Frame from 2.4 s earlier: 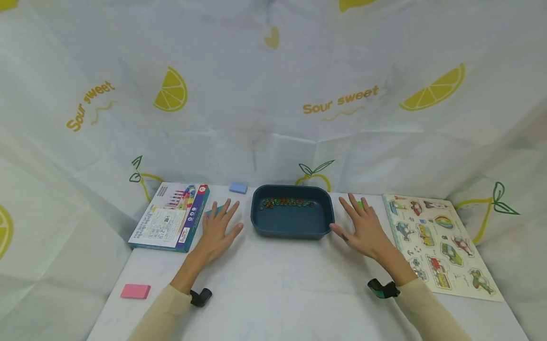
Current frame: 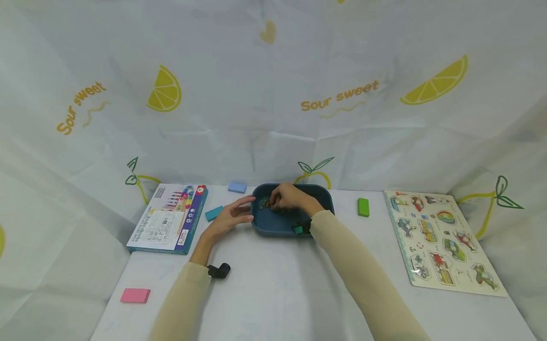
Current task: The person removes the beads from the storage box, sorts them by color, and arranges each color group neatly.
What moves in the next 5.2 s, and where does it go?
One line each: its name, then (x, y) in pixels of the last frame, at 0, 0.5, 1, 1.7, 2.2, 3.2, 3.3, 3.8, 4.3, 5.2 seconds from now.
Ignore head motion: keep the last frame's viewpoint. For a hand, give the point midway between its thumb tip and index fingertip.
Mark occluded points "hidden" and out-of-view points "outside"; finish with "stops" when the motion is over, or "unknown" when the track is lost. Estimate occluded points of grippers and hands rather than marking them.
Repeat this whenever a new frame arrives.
right hand: (277, 208) (279, 208) (272, 257) (270, 257) (270, 248) (266, 208) (267, 208) (265, 207) (267, 265) (271, 264)

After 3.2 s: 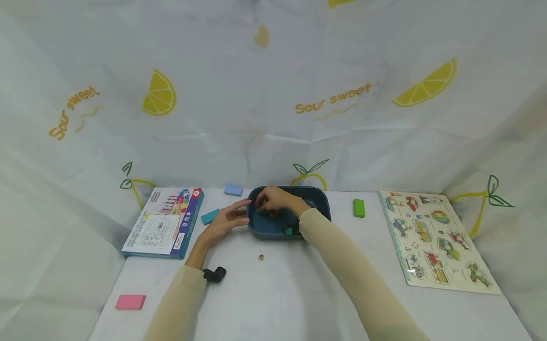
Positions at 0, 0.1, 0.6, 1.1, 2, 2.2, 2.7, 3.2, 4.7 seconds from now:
right hand: (262, 210) (263, 210) (261, 209) (264, 267) (268, 267) (273, 234) (270, 199) (268, 206) (272, 241)

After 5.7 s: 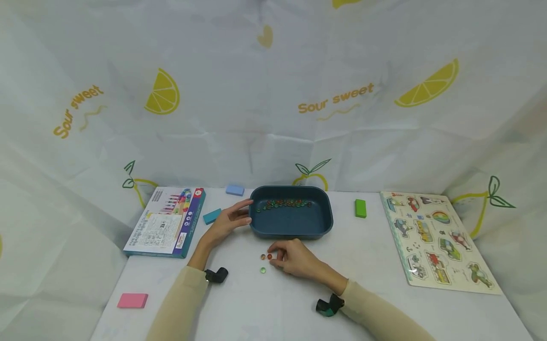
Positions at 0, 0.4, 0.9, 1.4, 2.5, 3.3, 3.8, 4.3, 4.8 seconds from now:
green glass bead: hidden hidden hidden hidden (270, 258) (270, 272) stops
right hand: (275, 260) (275, 227) (268, 206) (265, 211) (276, 262) (275, 274) (284, 214) (277, 201) (277, 210)

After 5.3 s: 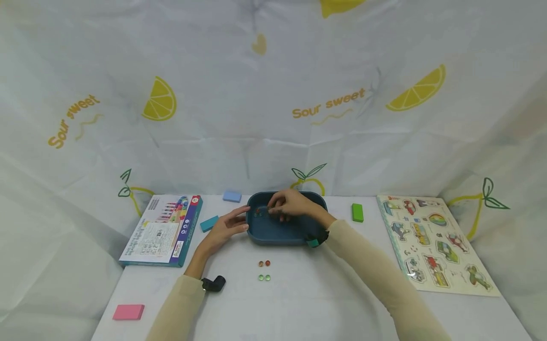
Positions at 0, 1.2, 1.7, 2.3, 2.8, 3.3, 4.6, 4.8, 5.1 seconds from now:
orange glass bead: (270, 210) (274, 261) stops
green glass bead: hidden hidden hidden hidden hidden (259, 220) (274, 278) stops
right hand: (275, 212) (279, 267) (278, 243) (265, 220) (264, 227) (265, 223) (282, 271) (283, 239) (276, 211)

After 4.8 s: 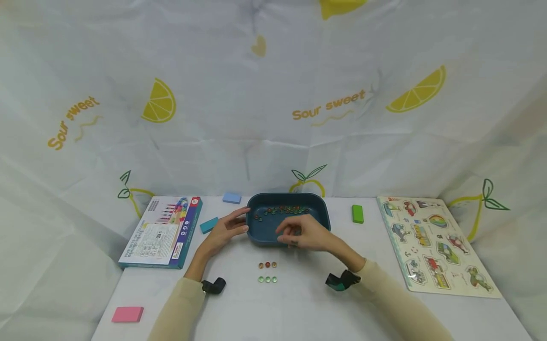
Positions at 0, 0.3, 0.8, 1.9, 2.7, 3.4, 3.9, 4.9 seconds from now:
green glass bead: hidden hidden hidden (273, 235) (281, 279) stops
right hand: (283, 240) (276, 212) (267, 216) (279, 239) (286, 284) (285, 223) (265, 213) (265, 215)

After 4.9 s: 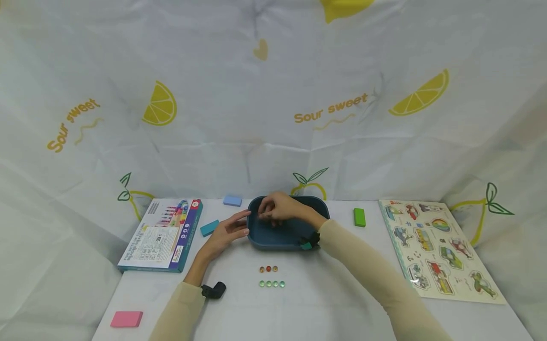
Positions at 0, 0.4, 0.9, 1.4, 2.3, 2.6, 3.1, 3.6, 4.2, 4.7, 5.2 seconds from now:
orange glass bead: (260, 216) (278, 242) (285, 268) stops
green glass bead: hidden hidden hidden hidden hidden hidden hidden (280, 223) (292, 283) stops
right hand: (266, 218) (284, 246) (290, 273) (289, 270) (280, 215) (281, 219) (280, 220) (286, 227) (297, 289) (295, 289) (296, 226)

